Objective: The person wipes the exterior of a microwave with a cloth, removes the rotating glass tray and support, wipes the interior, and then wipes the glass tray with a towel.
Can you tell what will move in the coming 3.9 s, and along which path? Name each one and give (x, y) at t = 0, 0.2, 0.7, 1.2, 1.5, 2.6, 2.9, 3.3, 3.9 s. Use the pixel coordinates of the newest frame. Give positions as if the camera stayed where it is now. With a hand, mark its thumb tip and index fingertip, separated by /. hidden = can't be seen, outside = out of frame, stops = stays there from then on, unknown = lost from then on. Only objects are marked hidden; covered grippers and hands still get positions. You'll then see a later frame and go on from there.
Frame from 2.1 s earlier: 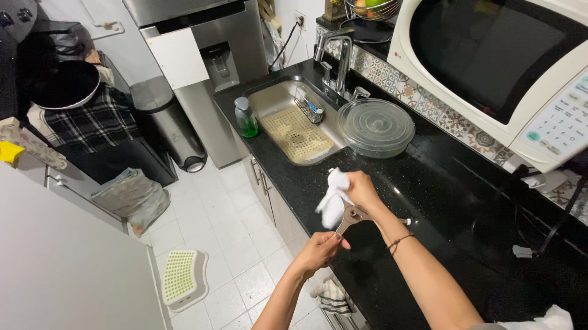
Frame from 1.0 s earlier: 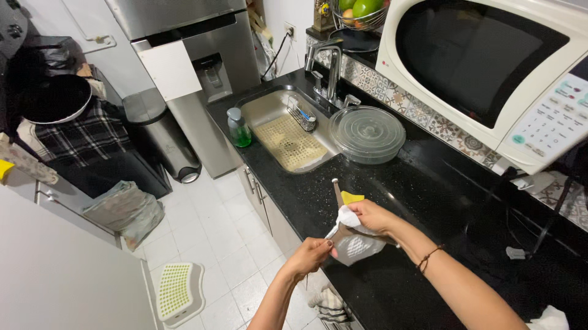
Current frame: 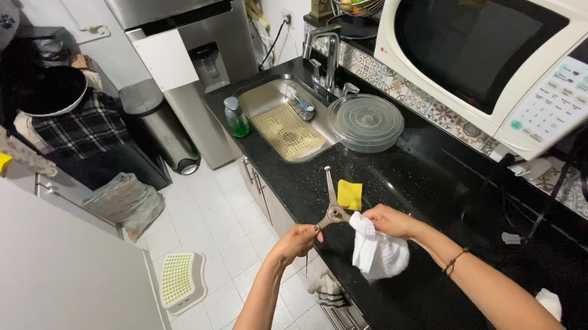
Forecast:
white cloth: (377, 248) (374, 243) (370, 234) (330, 231) (336, 212) (334, 219) (343, 216) (343, 210) (341, 219)
brown three-armed turntable support: (335, 214) (332, 216) (326, 212) (335, 208) (337, 203) (338, 208) (350, 206) (349, 196) (353, 205)
left hand: (320, 227)/(320, 238) (317, 229)/(318, 240) (315, 229)/(318, 239) (327, 233)/(336, 242) (332, 228)/(336, 240) (342, 217)/(345, 227) (340, 232)/(349, 243) (341, 232)/(349, 239) (339, 243)/(341, 256)
right hand: (363, 226)/(363, 231) (362, 226)/(368, 233) (370, 219)/(370, 219) (340, 229)/(336, 223) (341, 212)/(342, 214) (337, 215)/(340, 210) (359, 210)/(355, 211) (354, 209)/(355, 202) (348, 212)/(348, 216)

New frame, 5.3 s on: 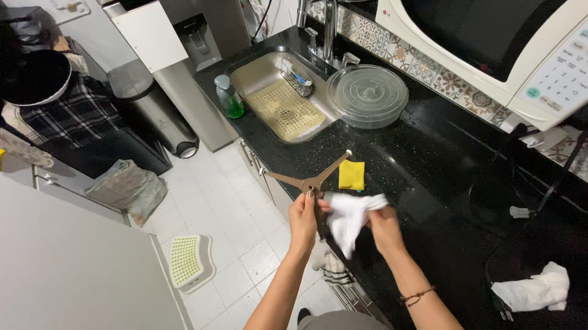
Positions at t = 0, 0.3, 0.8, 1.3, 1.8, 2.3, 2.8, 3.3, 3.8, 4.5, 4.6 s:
white cloth: (349, 216) (342, 207) (364, 216) (347, 213) (380, 195) (350, 223) (413, 195) (345, 210) (336, 221) (350, 231) (353, 230)
brown three-armed turntable support: (311, 185) (333, 194) (333, 197) (337, 197) (334, 205) (347, 207) (333, 202) (339, 192) (336, 203) (341, 207) (339, 208)
left hand: (313, 193)/(324, 198) (338, 207)/(342, 220) (329, 217)/(338, 225) (341, 223)/(342, 231) (328, 227)/(334, 231) (341, 239)/(335, 253) (323, 223)/(323, 226) (331, 226)/(329, 234) (328, 236)/(323, 241) (328, 233)/(325, 243) (327, 233)/(328, 243)
right hand: (362, 207)/(360, 197) (343, 205)/(341, 199) (365, 194)/(363, 205) (346, 205)/(343, 206) (371, 195)/(373, 180) (351, 223)/(344, 216) (430, 186)/(424, 175) (357, 210)/(354, 201) (340, 223)/(349, 222) (345, 225)/(344, 225) (349, 224)/(354, 227)

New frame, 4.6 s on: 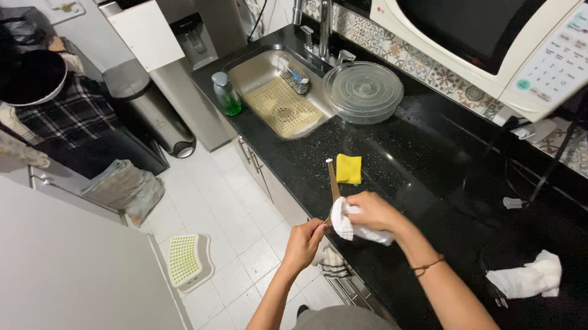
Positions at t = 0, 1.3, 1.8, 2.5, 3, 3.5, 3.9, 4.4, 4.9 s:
white cloth: (350, 222) (359, 216) (359, 215) (352, 198) (327, 206) (335, 210) (334, 222) (312, 194) (310, 211)
brown three-armed turntable support: (336, 201) (336, 209) (331, 202) (324, 206) (324, 221) (324, 218) (325, 204) (330, 218) (315, 205)
left hand: (325, 225)/(325, 235) (326, 227)/(332, 234) (321, 224)/(330, 229) (313, 223)/(324, 227) (316, 231)/(325, 236) (317, 231)/(326, 236) (318, 229)/(325, 238) (316, 234)/(325, 241) (305, 224)/(314, 233)
right hand: (345, 216)/(351, 218) (339, 214)/(339, 217) (341, 214)/(340, 217) (349, 189)/(342, 181) (315, 198)/(319, 188) (323, 201)/(330, 182) (327, 201)/(326, 196) (318, 173)/(322, 171) (315, 227)/(308, 221)

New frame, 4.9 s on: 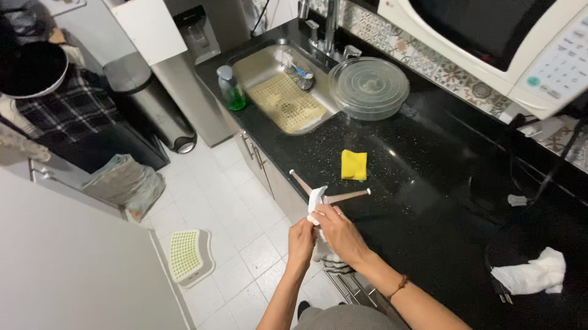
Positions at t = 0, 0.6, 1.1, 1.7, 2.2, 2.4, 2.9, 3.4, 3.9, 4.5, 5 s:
white cloth: (317, 206) (326, 210) (324, 214) (330, 244) (336, 258) (334, 261) (324, 211) (338, 213) (365, 221) (507, 172) (551, 88)
brown three-armed turntable support: (322, 200) (326, 198) (327, 199) (331, 209) (318, 206) (319, 206) (325, 206) (327, 201) (355, 181) (509, 130) (512, 76)
cream microwave door with dark window: (485, 18) (485, 18) (485, 18) (485, 18) (485, 18) (485, 18) (485, 18) (485, 18) (485, 18) (485, 18) outside
left hand: (312, 219)/(321, 228) (317, 224)/(321, 230) (320, 220)/(328, 229) (323, 203)/(320, 215) (309, 202)/(308, 208) (306, 203)/(307, 207) (313, 204)/(311, 209) (314, 198)/(316, 201) (344, 179)/(343, 183) (461, 134)/(460, 125) (515, 99)/(514, 95)
right hand: (323, 222)/(315, 216) (341, 203)/(340, 195) (337, 205)/(338, 203) (335, 223)/(334, 223) (338, 237)/(338, 238) (337, 239)/(339, 241) (331, 213)/(329, 208) (343, 202)/(338, 199) (360, 197)/(374, 212) (506, 157)/(520, 166) (542, 87)/(573, 81)

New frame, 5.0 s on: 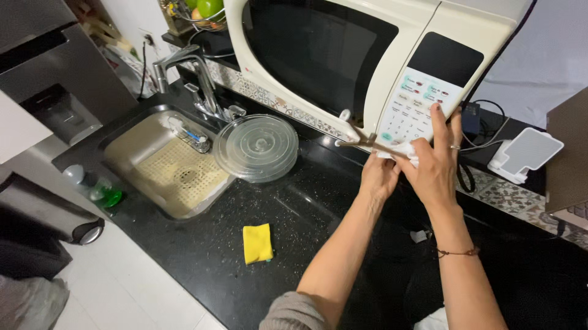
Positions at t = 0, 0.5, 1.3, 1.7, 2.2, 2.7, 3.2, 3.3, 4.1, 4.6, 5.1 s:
white cloth: (402, 151) (403, 149) (419, 153) (417, 155) (404, 191) (359, 207) (329, 160) (333, 144) (341, 94) (342, 96) (339, 86)
brown three-armed turntable support: (367, 143) (367, 144) (384, 147) (382, 150) (409, 203) (337, 162) (313, 127) (316, 109) (351, 68) (345, 66) (339, 61)
cream microwave door with dark window: (317, 57) (316, 53) (320, 55) (315, 60) (289, 78) (195, 79) (158, 60) (157, 56) (137, 76) (134, 65) (134, 61)
left hand: (388, 145)/(386, 141) (386, 146)/(386, 143) (384, 143)/(377, 139) (382, 142)/(369, 136) (332, 175)/(314, 162) (209, 190)/(202, 183) (134, 160)/(139, 156) (135, 158)/(137, 155) (239, 104)/(249, 92) (243, 91)/(256, 80) (239, 84)/(255, 71)
right hand: (395, 150)/(416, 145) (394, 140)/(416, 143) (403, 146)/(425, 139) (404, 148)/(424, 139) (406, 183)/(417, 180) (355, 188)/(354, 179) (335, 154)/(336, 140) (338, 135)/(339, 125) (347, 88)/(354, 75) (337, 88)/(342, 79) (340, 86)/(343, 76)

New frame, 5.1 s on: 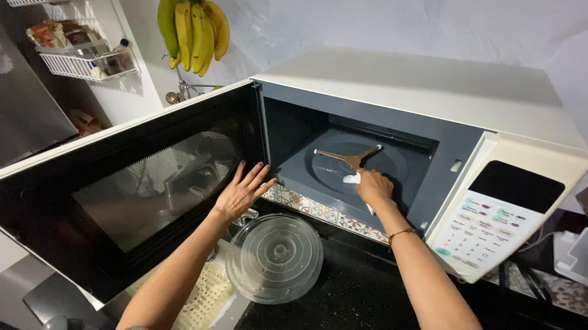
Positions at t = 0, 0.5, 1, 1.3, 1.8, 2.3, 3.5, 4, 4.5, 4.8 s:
white cloth: (356, 183) (354, 179) (362, 177) (362, 172) (356, 155) (354, 166) (352, 163) (348, 192) (335, 140) (301, 153)
right hand: (359, 184)/(358, 173) (361, 163)/(368, 174) (362, 167)/(364, 172) (366, 160)/(367, 156) (355, 167)/(350, 157) (350, 160)/(355, 155) (346, 170)/(350, 165) (355, 187)/(356, 183) (320, 139)/(331, 140) (301, 157)/(302, 154)

